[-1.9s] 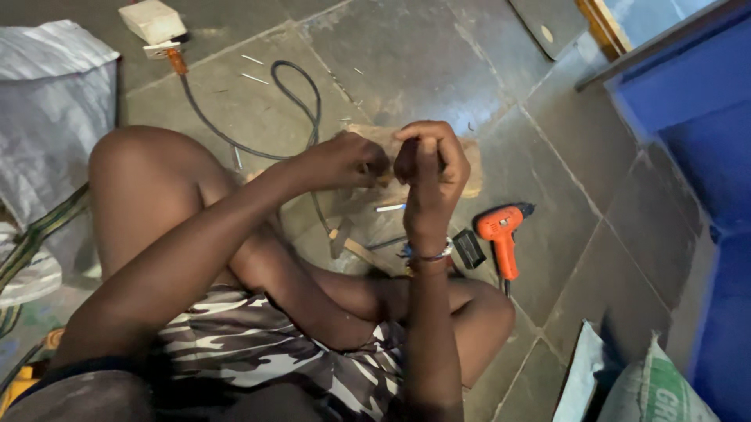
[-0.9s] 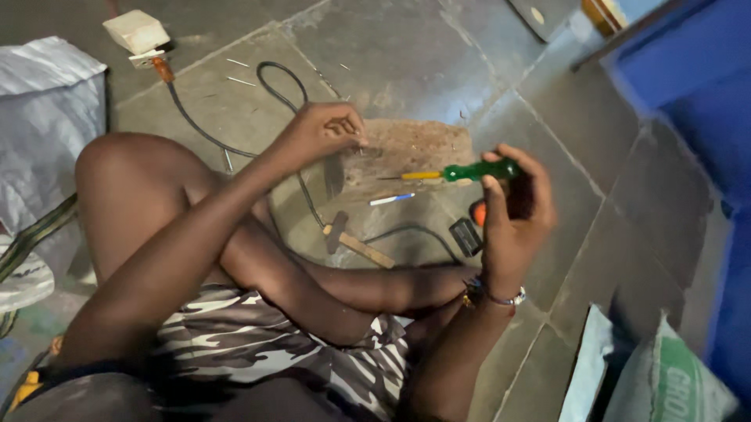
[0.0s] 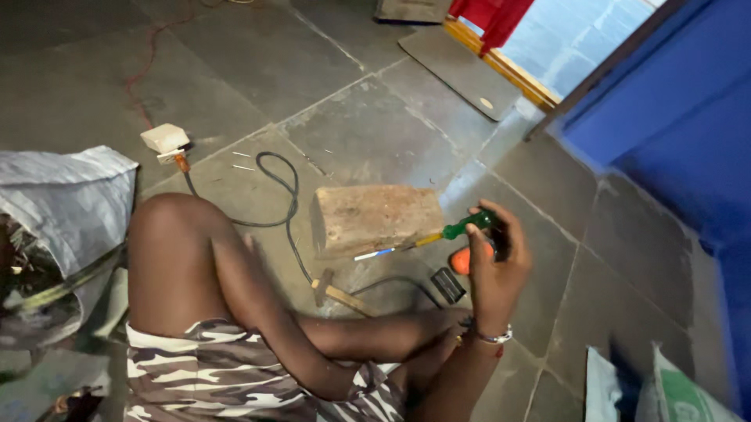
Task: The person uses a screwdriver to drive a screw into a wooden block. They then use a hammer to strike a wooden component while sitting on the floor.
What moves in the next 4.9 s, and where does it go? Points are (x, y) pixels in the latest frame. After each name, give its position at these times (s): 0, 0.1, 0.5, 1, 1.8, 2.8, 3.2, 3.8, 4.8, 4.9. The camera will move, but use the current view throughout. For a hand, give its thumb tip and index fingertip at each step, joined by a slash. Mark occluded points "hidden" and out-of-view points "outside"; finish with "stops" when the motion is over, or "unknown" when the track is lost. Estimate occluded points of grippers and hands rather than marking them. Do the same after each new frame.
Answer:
green screwdriver handle: (469, 224) (487, 223) (482, 216) (493, 195) (460, 200) (428, 198) (423, 196) (418, 196) stops
yellow-sleeved screwdriver shaft: (424, 241) (438, 245) (439, 236) (445, 188) (427, 208) (384, 213) (381, 209) (379, 211) stops
silver screw: (242, 154) (242, 154) hidden hidden (352, 163) (350, 229) stops
left hand: (100, 225)/(88, 211) (86, 223)/(73, 208) (284, 166)/(284, 150) (275, 168)/(271, 158) (347, 163)/(356, 153) (349, 224)/(354, 220) (351, 225)/(355, 222) stops
right hand: (470, 227)/(483, 205) (488, 223)/(506, 202) (484, 215)/(499, 194) (498, 197)/(516, 186) (462, 201)/(471, 186) (428, 201)/(442, 175) (423, 200)/(435, 176) (418, 199)/(430, 175) (419, 199)/(427, 175) (414, 199)/(420, 175)

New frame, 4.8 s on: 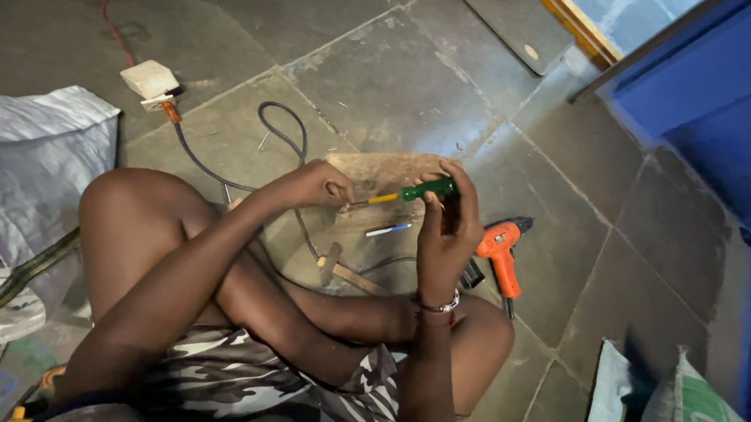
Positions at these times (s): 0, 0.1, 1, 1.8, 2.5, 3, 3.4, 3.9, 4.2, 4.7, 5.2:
green screwdriver handle: (428, 189) (424, 189) (404, 190) (391, 192) (410, 187) (410, 200) (375, 193) (380, 191) (385, 175) (401, 173) (399, 174)
yellow-sleeved screwdriver shaft: (379, 199) (375, 200) (366, 201) (348, 204) (364, 199) (365, 204) (345, 203) (344, 200) (350, 195) (358, 192) (365, 188)
silver screw: (345, 209) (342, 209) (342, 210) (328, 212) (340, 208) (335, 209) (334, 211) (333, 209) (329, 213) stops
left hand: (344, 206)/(351, 202) (343, 206)/(354, 200) (341, 210)/(353, 206) (329, 208)/(342, 206) (344, 212)/(351, 206) (342, 205)/(356, 199) (340, 206)/(352, 197) (336, 202)/(350, 198) (347, 195)/(363, 189) (376, 200)/(385, 190) (388, 211)/(403, 165)
right hand: (430, 191)/(444, 164) (424, 190)/(436, 163) (399, 197)/(416, 163) (382, 194)/(397, 164) (401, 189)/(420, 155) (393, 191)/(412, 170) (377, 202)/(372, 167) (375, 188)/(381, 154) (372, 177)/(386, 133) (389, 171)/(409, 136) (391, 174)/(401, 139)

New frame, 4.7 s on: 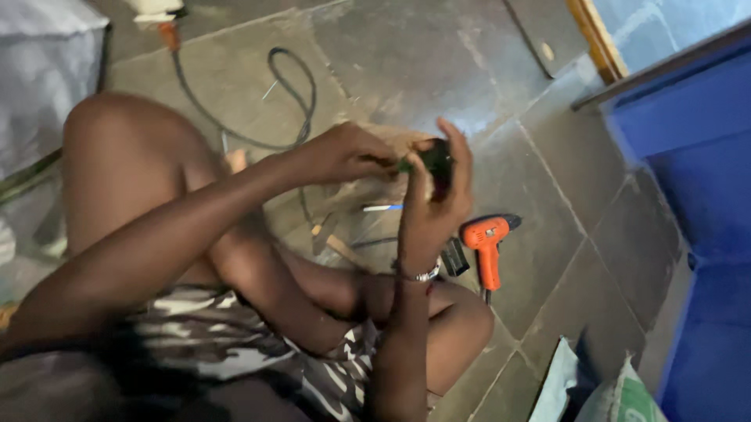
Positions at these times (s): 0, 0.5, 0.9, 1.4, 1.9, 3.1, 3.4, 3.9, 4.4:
green screwdriver handle: (428, 158) (423, 158) (421, 148) (425, 151) hidden (433, 189) (428, 174) (429, 169) (441, 176)
left hand: (387, 179)/(396, 170) (402, 194)/(426, 148) (418, 198)/(421, 145) (423, 173)/(423, 155) (408, 189)/(402, 176) (423, 197)/(418, 191) (414, 202)/(416, 180) (402, 189)/(405, 171) (404, 192)/(420, 193)
right hand: (416, 153)/(447, 120) (418, 157)/(436, 121) (406, 156)/(423, 119) (408, 153)/(405, 109) (386, 113)/(364, 112) (412, 188)/(408, 161) (427, 180)/(422, 154) (418, 164)/(432, 146) (431, 174)/(447, 156)

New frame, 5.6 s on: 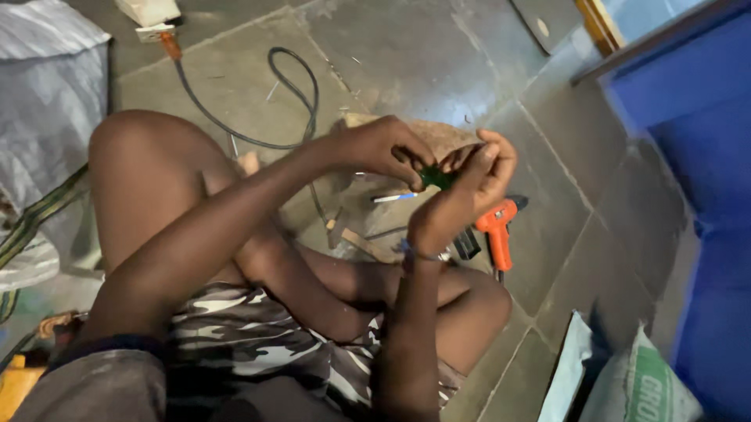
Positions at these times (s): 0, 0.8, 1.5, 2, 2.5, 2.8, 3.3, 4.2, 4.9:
green screwdriver handle: (439, 177) (435, 172) (468, 190) (541, 213) (528, 208) (535, 212) (530, 211) (511, 206) (490, 195)
yellow-sleeved screwdriver shaft: hidden (397, 172) (408, 180) (468, 207) (460, 205) (466, 205) (463, 208) (450, 213) (437, 199)
left hand: (416, 187)/(432, 172) (367, 176)/(380, 169) (355, 175)/(359, 169) (355, 161)/(357, 159) (357, 163)/(361, 166) (362, 169)/(357, 171) (354, 166)/(357, 166) (295, 148)/(299, 144) (321, 145)/(315, 135)
right hand: (495, 142)/(482, 132) (494, 143)/(471, 150) (470, 179)/(489, 169) (550, 194)/(560, 198) (537, 192)/(547, 195) (549, 193)/(559, 200) (544, 191)/(552, 197) (517, 187)/(528, 193) (497, 182)/(507, 183)

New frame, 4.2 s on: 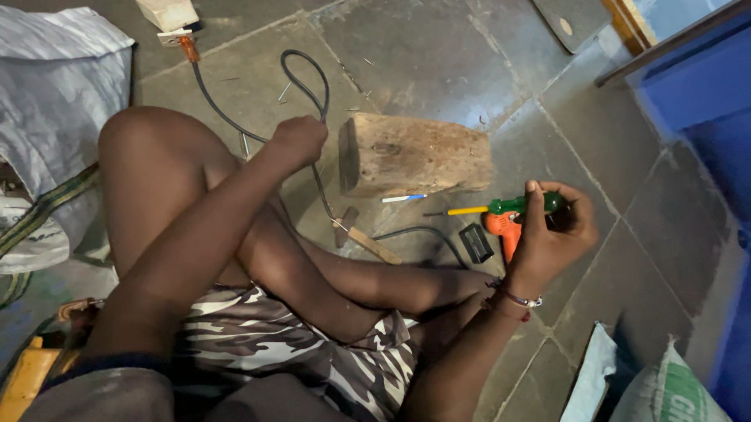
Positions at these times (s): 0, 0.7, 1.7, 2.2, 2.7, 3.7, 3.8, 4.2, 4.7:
green screwdriver handle: (526, 204) (503, 192) (489, 180) (488, 177) (486, 183) (534, 191) (524, 194) (497, 170) (525, 212)
yellow-sleeved screwdriver shaft: (461, 211) (447, 196) (426, 172) (424, 174) (423, 182) (486, 208) (487, 209) (461, 181) (419, 128)
left hand: (310, 147)/(314, 144) (335, 144)/(329, 134) (361, 167)/(368, 163) (364, 169)/(367, 166) (377, 162)/(386, 155) (470, 220)/(463, 219) (469, 207)/(472, 206) (420, 201)/(430, 185) (413, 138)/(420, 133)
right hand: (532, 183)/(544, 189) (510, 178)/(521, 179) (508, 171)/(516, 170) (506, 168)/(514, 166) (505, 174)/(515, 170) (609, 174)/(598, 165) (603, 170)/(597, 161) (552, 145)/(550, 140) (558, 212)/(558, 207)

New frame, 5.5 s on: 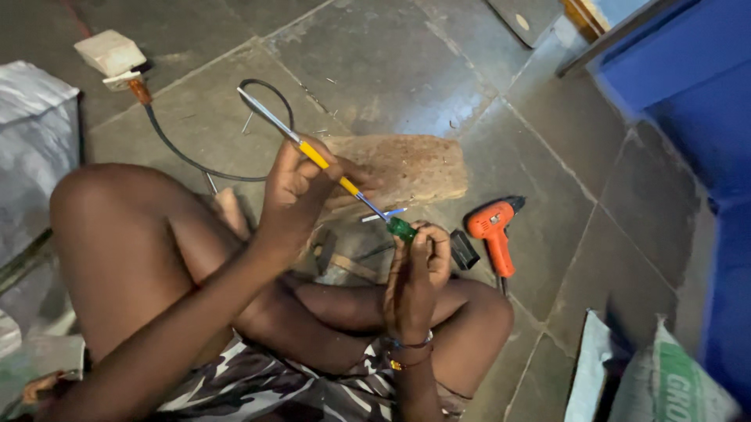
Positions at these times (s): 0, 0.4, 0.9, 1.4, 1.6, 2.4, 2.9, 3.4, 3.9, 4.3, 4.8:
green screwdriver handle: (402, 230) (397, 228) (378, 254) (383, 239) (385, 239) (434, 245) (428, 239) (423, 239) (420, 237) (422, 237) (407, 219)
yellow-sleeved screwdriver shaft: (317, 157) (338, 172) (366, 187) (356, 181) (359, 185) (376, 219) (372, 212) (367, 213) (365, 213) (367, 212) (356, 204)
left hand: (336, 170)/(330, 161) (363, 192)/(351, 178) (375, 217)/(383, 217) (370, 210)/(381, 209) (373, 217)/(382, 211) (329, 196)/(334, 190) (331, 194)/(333, 190) (331, 195)/(332, 190) (331, 195)/(331, 190) (330, 195)/(332, 190) (335, 196)/(339, 189)
right hand: (424, 239)/(423, 233) (419, 235)/(417, 228) (393, 239)/(361, 253) (402, 240)/(385, 231) (401, 239)/(382, 233) (435, 244)/(449, 231) (431, 241)/(448, 222) (423, 239)/(438, 220) (424, 240)/(438, 222) (424, 238)/(435, 221) (407, 219)/(417, 198)

